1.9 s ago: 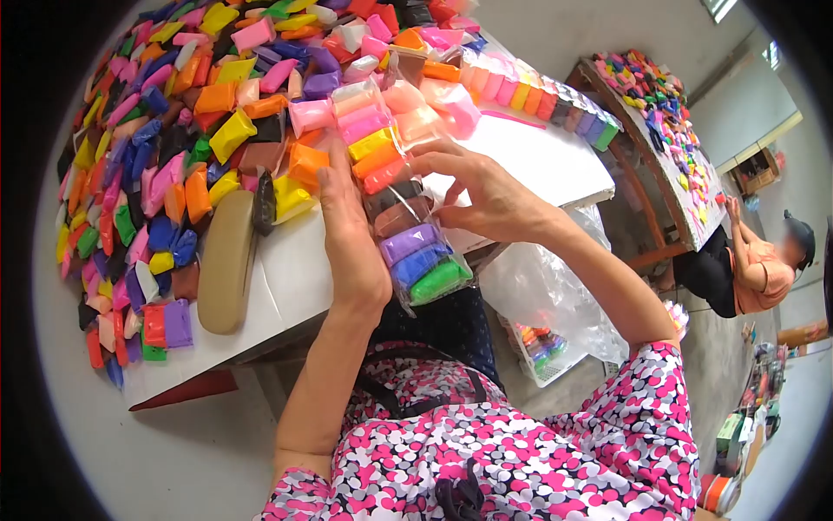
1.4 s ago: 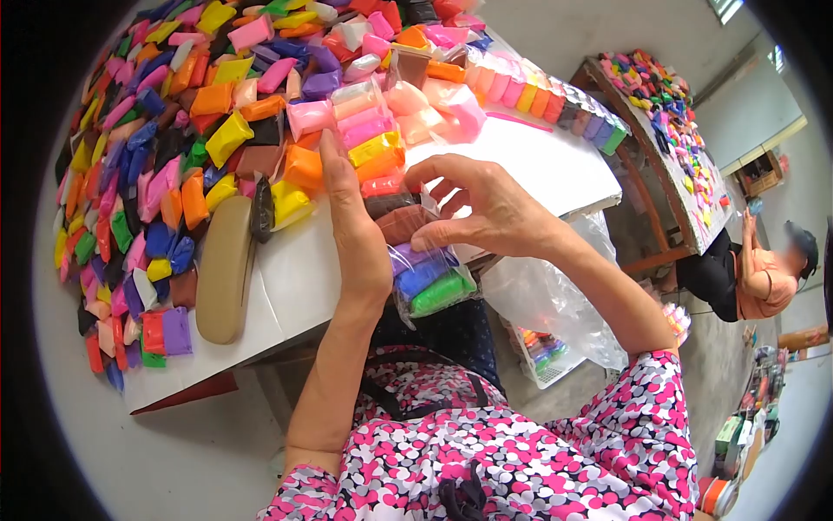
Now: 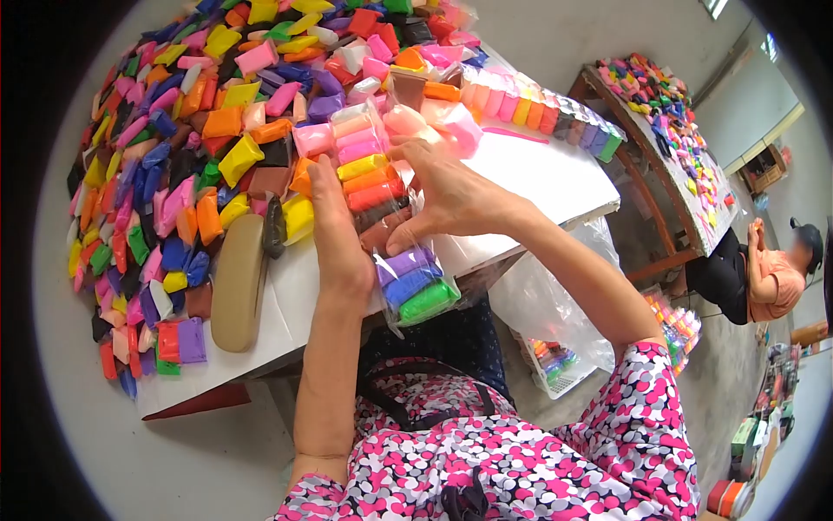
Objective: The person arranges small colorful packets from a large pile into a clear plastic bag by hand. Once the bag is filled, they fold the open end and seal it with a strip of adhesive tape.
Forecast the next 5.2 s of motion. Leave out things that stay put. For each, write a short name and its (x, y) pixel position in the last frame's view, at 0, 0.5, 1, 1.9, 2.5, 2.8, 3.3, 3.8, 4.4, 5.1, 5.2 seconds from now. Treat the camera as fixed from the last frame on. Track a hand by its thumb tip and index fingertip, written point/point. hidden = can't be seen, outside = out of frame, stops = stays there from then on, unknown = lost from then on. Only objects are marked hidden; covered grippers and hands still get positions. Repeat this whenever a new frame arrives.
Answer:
clear plastic bag filled with a row of colorful packets: (380, 208) (371, 212) (375, 213) (374, 216) (369, 211) (371, 208) (373, 209) (373, 209) (376, 200) (359, 205) (359, 204)
left hand: (302, 163)/(335, 151) (295, 152)/(336, 141) (308, 140)/(361, 139) (323, 261)/(326, 198) (304, 264)/(314, 205) (310, 266)/(309, 214) (326, 262)/(319, 198) (371, 333)/(356, 314) (365, 323)/(361, 324) (317, 234)/(338, 199) (319, 235)/(342, 201)
right hand: (393, 247)/(395, 163) (398, 248)/(385, 156) (405, 233)/(395, 168) (426, 287)/(405, 243) (418, 295)/(402, 240) (413, 296)/(414, 240) (425, 296)/(399, 242) (409, 304)/(395, 240) (395, 298)/(401, 235) (407, 247)/(393, 219) (408, 245)/(391, 223)

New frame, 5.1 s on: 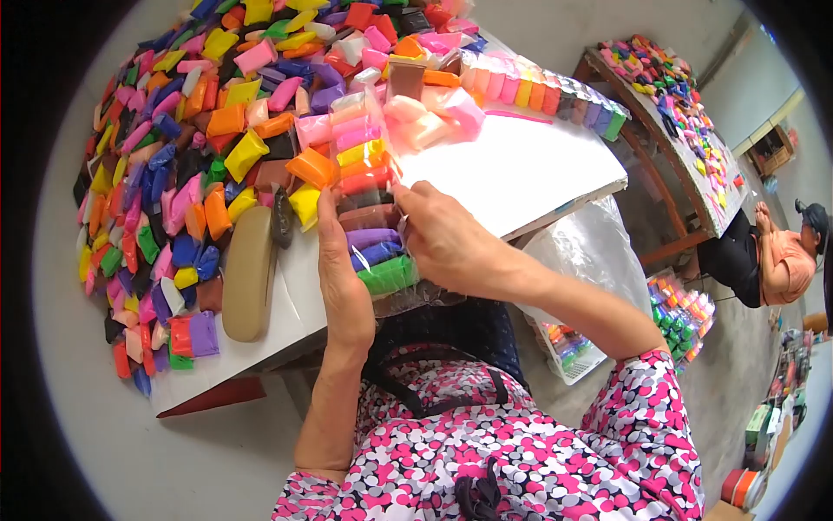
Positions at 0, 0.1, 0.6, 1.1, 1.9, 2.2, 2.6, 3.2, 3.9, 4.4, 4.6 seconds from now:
clear plastic bag filled with a row of colorful packets: (363, 190) (363, 189) (357, 191) (361, 190) (387, 196) (380, 190) (384, 211) (384, 211) (388, 211) stops
left hand: (321, 219)/(343, 185) (323, 219)/(347, 188) (310, 204)/(339, 179) (320, 195)/(362, 175) (343, 187)/(401, 176) (337, 182)/(380, 172) (353, 221)/(341, 190) (351, 219)/(344, 185) (325, 203)/(353, 174) (348, 188)/(343, 152) (336, 202)/(337, 159)
right hand: (414, 230)/(399, 203) (414, 228)/(397, 207) (401, 202)/(394, 188) (398, 171)/(384, 162) (419, 183)/(393, 174) (414, 175)/(388, 169) (422, 197)/(392, 184) (420, 135)/(386, 102) (435, 140)/(454, 116) (433, 170)/(417, 153) (403, 164)/(392, 143)

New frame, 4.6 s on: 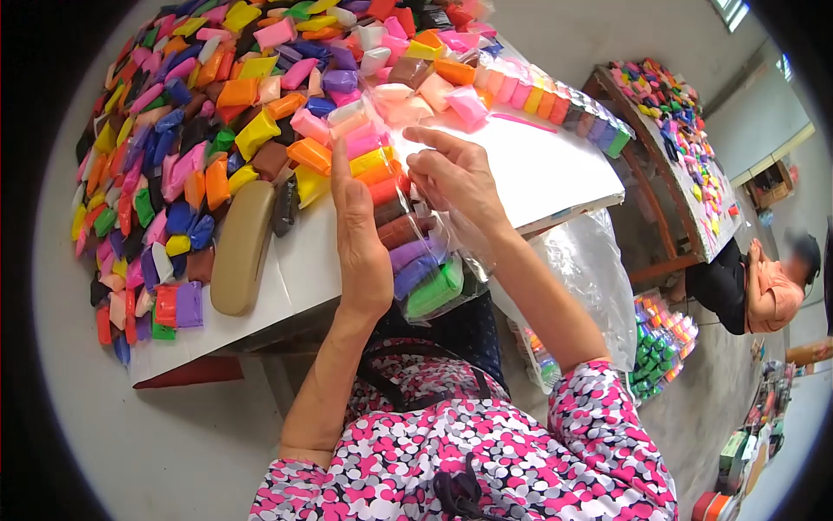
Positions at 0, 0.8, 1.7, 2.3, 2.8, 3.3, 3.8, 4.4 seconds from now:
clear plastic bag filled with a row of colorful packets: (391, 202) (387, 190) (389, 199) (398, 204) (417, 176) (483, 157) (481, 158) (476, 162)
left hand: (343, 179)/(347, 140) (428, 222)/(391, 163) (411, 210)/(390, 182) (397, 227)/(397, 204) (418, 225)/(410, 210) (416, 131)/(408, 93) (392, 149)/(382, 114) (371, 200)/(369, 133)
right hand: (412, 152)/(401, 132) (390, 158)/(379, 125) (372, 162)/(364, 134) (338, 138)/(358, 164) (437, 268)/(476, 180) (570, 210)/(552, 156) (576, 186)/(565, 134) (552, 199)/(603, 136)

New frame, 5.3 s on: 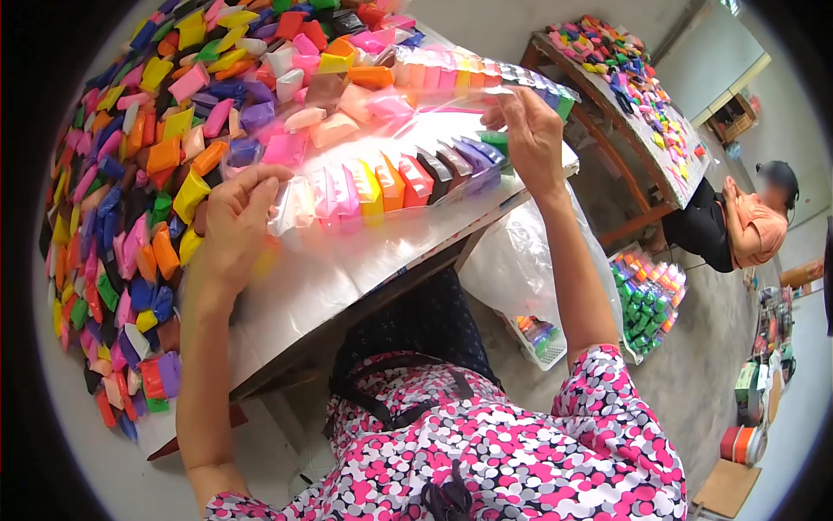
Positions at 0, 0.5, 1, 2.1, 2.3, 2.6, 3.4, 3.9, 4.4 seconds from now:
clear plastic bag filled with a row of colorful packets: (397, 176) (400, 179) (415, 182) (408, 187) (413, 183) stops
left hand: (278, 189)/(285, 170) (323, 225)/(300, 150) (339, 231)/(314, 183) (326, 198)/(313, 221) (341, 182)/(309, 216) (290, 223)/(259, 208) (322, 248)/(324, 176) (346, 228)/(330, 175) (357, 231)/(349, 148)
right hand: (501, 93)/(490, 96) (498, 194)/(501, 96) (498, 186)/(488, 115) (479, 149)/(476, 116) (477, 143)/(480, 124) (479, 141)/(481, 121) (481, 151)/(496, 115) (482, 161)/(506, 114) (482, 175)/(502, 101)

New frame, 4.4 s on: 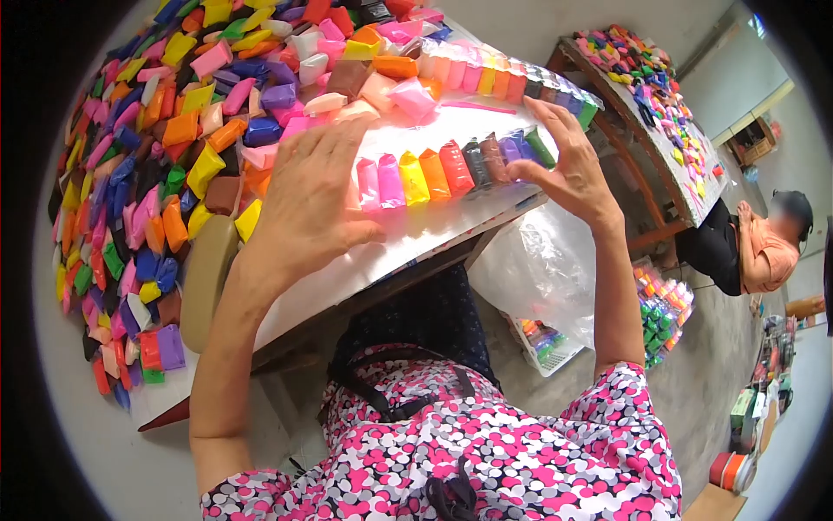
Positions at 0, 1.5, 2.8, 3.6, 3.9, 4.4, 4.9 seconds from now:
clear plastic bag filled with a row of colorful packets: (436, 175) (431, 172) (433, 175) (424, 169) (415, 174) stops
left hand: (372, 218)/(370, 133) (441, 205)/(439, 134) (463, 203)/(469, 127) (474, 203)/(484, 116) (495, 195)/(509, 132) (500, 185)/(525, 147) (499, 180)/(528, 144)
right hand: (502, 173)/(527, 101) (507, 197)/(476, 126) (530, 187)/(496, 105) (516, 188)/(500, 89) (513, 187)/(504, 76) (523, 190)/(500, 81) (550, 158)/(513, 68)

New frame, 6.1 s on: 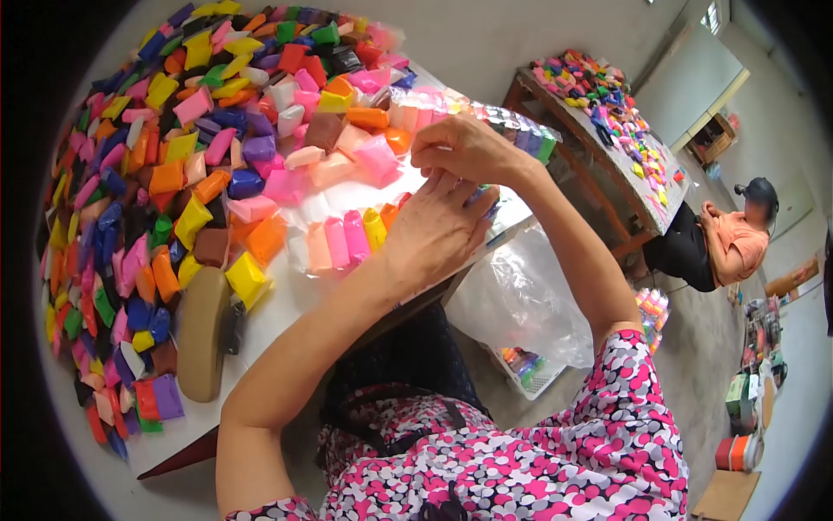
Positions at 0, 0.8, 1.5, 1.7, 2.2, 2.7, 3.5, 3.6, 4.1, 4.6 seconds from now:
left hand: (480, 223)/(493, 188) (475, 222)/(485, 189) (450, 234)/(457, 208) (430, 243)/(440, 215) (424, 232)/(416, 215) (390, 244)/(396, 198) (304, 232)/(301, 226) (304, 238)/(303, 234) (297, 247)/(302, 231) (304, 251)/(305, 232)
right hand: (422, 160)/(422, 160) (424, 162)/(427, 160) (432, 172)/(427, 165) (429, 175)/(426, 167) (425, 215)/(412, 195) (430, 242)/(415, 194) (433, 231)/(422, 195) (434, 232)/(425, 200) (434, 232)/(440, 211) (481, 223)/(493, 212)

